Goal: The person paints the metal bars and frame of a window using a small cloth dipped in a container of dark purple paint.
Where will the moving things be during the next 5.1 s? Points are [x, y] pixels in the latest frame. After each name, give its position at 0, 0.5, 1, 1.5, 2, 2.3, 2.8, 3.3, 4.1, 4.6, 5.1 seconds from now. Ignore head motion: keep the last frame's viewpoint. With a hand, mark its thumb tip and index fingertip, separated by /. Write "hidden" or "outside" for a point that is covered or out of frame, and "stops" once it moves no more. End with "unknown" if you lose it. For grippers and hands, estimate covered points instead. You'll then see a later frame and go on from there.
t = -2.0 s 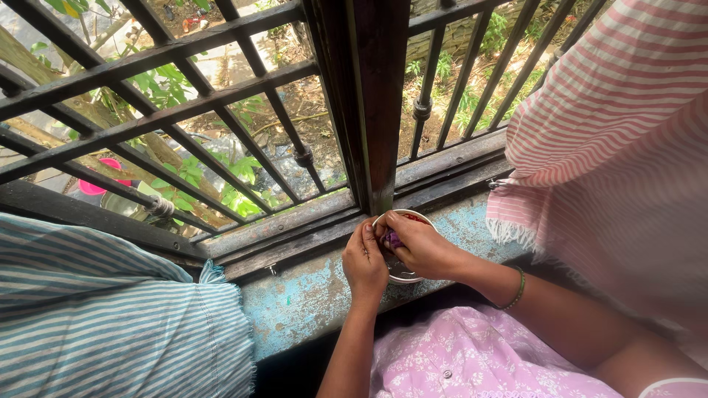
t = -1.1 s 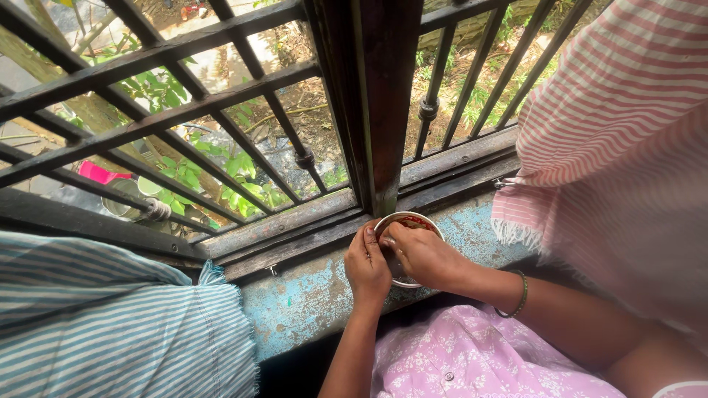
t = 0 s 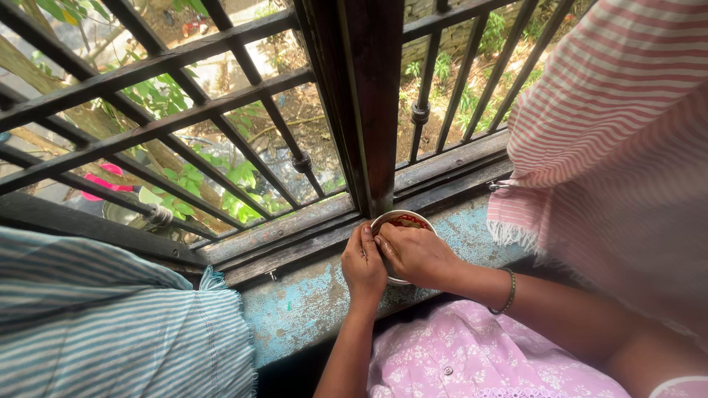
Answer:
small purple cloth: hidden [392, 231] [378, 237] [380, 248] [389, 252] [386, 248] [393, 264] [330, 221] [345, 208] [346, 207] [290, 219]
white paint container with red stains: [403, 247] [380, 259] [281, 299] [268, 311] stops
left hand: [365, 227]/[373, 221] [358, 275]/[351, 237] [261, 314]/[239, 287] [289, 302]/[279, 284] [384, 265]/[376, 255] [350, 260]/[347, 265] [391, 269]/[383, 253] [319, 232]/[297, 229] [331, 207]/[324, 201] [349, 214]/[340, 191] [303, 224]/[293, 211]
right hand: [380, 241]/[386, 240] [405, 246]/[379, 212] [375, 252]/[372, 228] [390, 248]/[395, 241] [404, 247]/[404, 244] [411, 235]/[414, 232] [398, 261]/[399, 254] [367, 229]/[361, 216] [414, 199]/[415, 187] stops

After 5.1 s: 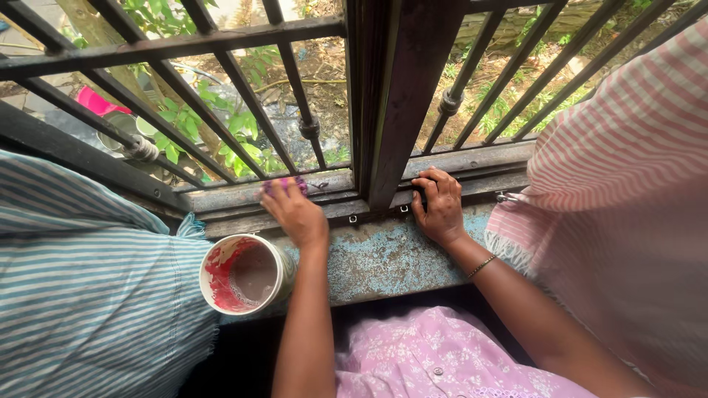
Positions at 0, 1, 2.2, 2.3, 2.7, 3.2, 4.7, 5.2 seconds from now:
small purple cloth: [285, 186] [334, 177] [333, 182] [292, 185] [341, 186] [339, 186] [307, 209] [357, 205]
left hand: [297, 194]/[290, 178] [341, 195]/[342, 174] [337, 200]/[340, 180] [301, 193]/[296, 177] [341, 206]/[348, 183] [344, 200]/[350, 181] [311, 220]/[308, 209] [366, 216]/[366, 197]

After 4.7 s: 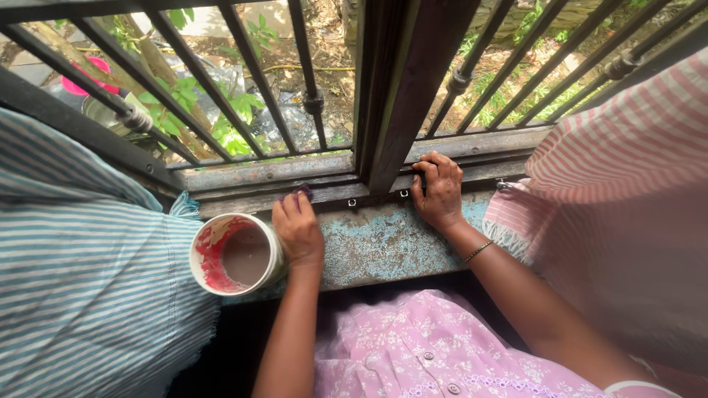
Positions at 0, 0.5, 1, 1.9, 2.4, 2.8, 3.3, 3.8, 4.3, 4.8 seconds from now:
small purple cloth: [301, 195] [352, 191] [351, 204] [434, 181] [409, 149] [429, 149] [463, 145] [453, 155] [396, 161] [444, 157]
left hand: [305, 206]/[302, 194] [361, 202]/[361, 183] [362, 214]/[364, 203] [363, 213]/[362, 206] [348, 208]/[332, 175] [348, 208]/[331, 174] [348, 208]/[338, 176] [349, 208]/[338, 176] [345, 206]/[335, 174] [343, 209]/[332, 176]
right hand: [417, 179]/[417, 166] [417, 180]/[418, 166] [415, 179]/[416, 165] [430, 187]/[432, 163] [418, 156]/[411, 147] [432, 156]/[429, 149] [460, 157]/[460, 153] [459, 167]/[455, 160] [405, 184]/[398, 174] [450, 174]/[443, 165]

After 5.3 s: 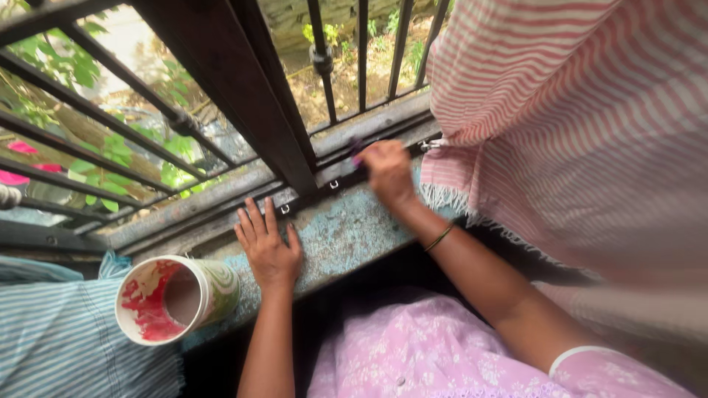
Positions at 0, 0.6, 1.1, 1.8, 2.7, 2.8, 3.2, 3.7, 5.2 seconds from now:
small purple cloth: [358, 153] [326, 169] [353, 162] [337, 168] outside outside outside outside [361, 54]
right hand: [374, 157]/[361, 157] [326, 185]/[321, 180] [351, 164]/[351, 167] [343, 186]/[336, 181] [358, 24]/outside [357, 4]/outside [313, 3]/outside [311, 2]/outside [359, 49]/[371, 48]

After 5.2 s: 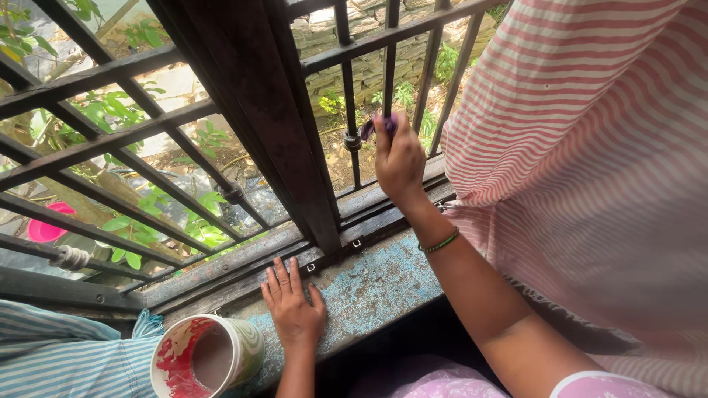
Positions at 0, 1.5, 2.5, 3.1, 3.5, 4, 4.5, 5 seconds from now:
small purple cloth: [379, 125] [356, 181] [352, 120] [347, 98] [421, 91] [423, 53] [414, 71] [404, 120]
right hand: [378, 122]/[387, 119] [359, 186]/[363, 173] [340, 123]/[360, 122] [335, 110]/[352, 109] [401, 100]/[423, 108] [412, 46]/[440, 42] [409, 70]/[420, 62] [399, 123]/[418, 114]

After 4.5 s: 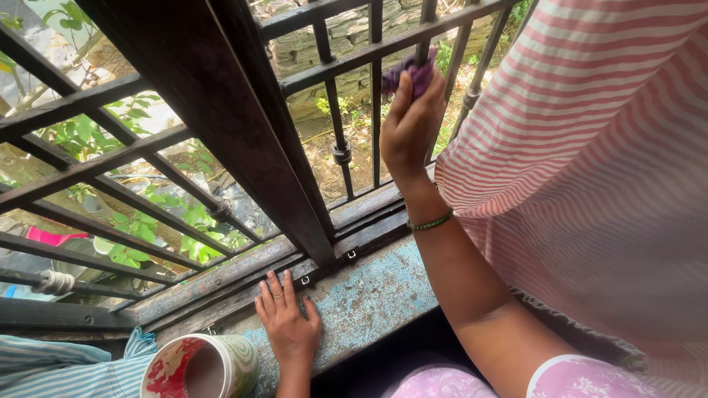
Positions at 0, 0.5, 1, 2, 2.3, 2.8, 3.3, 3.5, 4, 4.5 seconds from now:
small purple cloth: [409, 77] [401, 126] [396, 191] [235, 275] [200, 243] [167, 196] [187, 188] [196, 186] [177, 185] [204, 196]
left hand: [304, 297]/[285, 271] [304, 299]/[284, 270] [307, 299]/[286, 271] [199, 288]/[191, 273] [171, 254]/[158, 244] [166, 211]/[147, 199] [184, 208]/[165, 180] [193, 210]/[174, 186] [170, 208]/[150, 180] [206, 225]/[189, 202]
right hand: [405, 78]/[416, 68] [395, 130]/[415, 119] [386, 207]/[397, 187] [291, 251]/[279, 236] [252, 243]/[246, 240] [183, 199]/[187, 182] [200, 188]/[194, 177] [209, 197]/[205, 187] [195, 193]/[191, 175] [209, 219]/[195, 205]

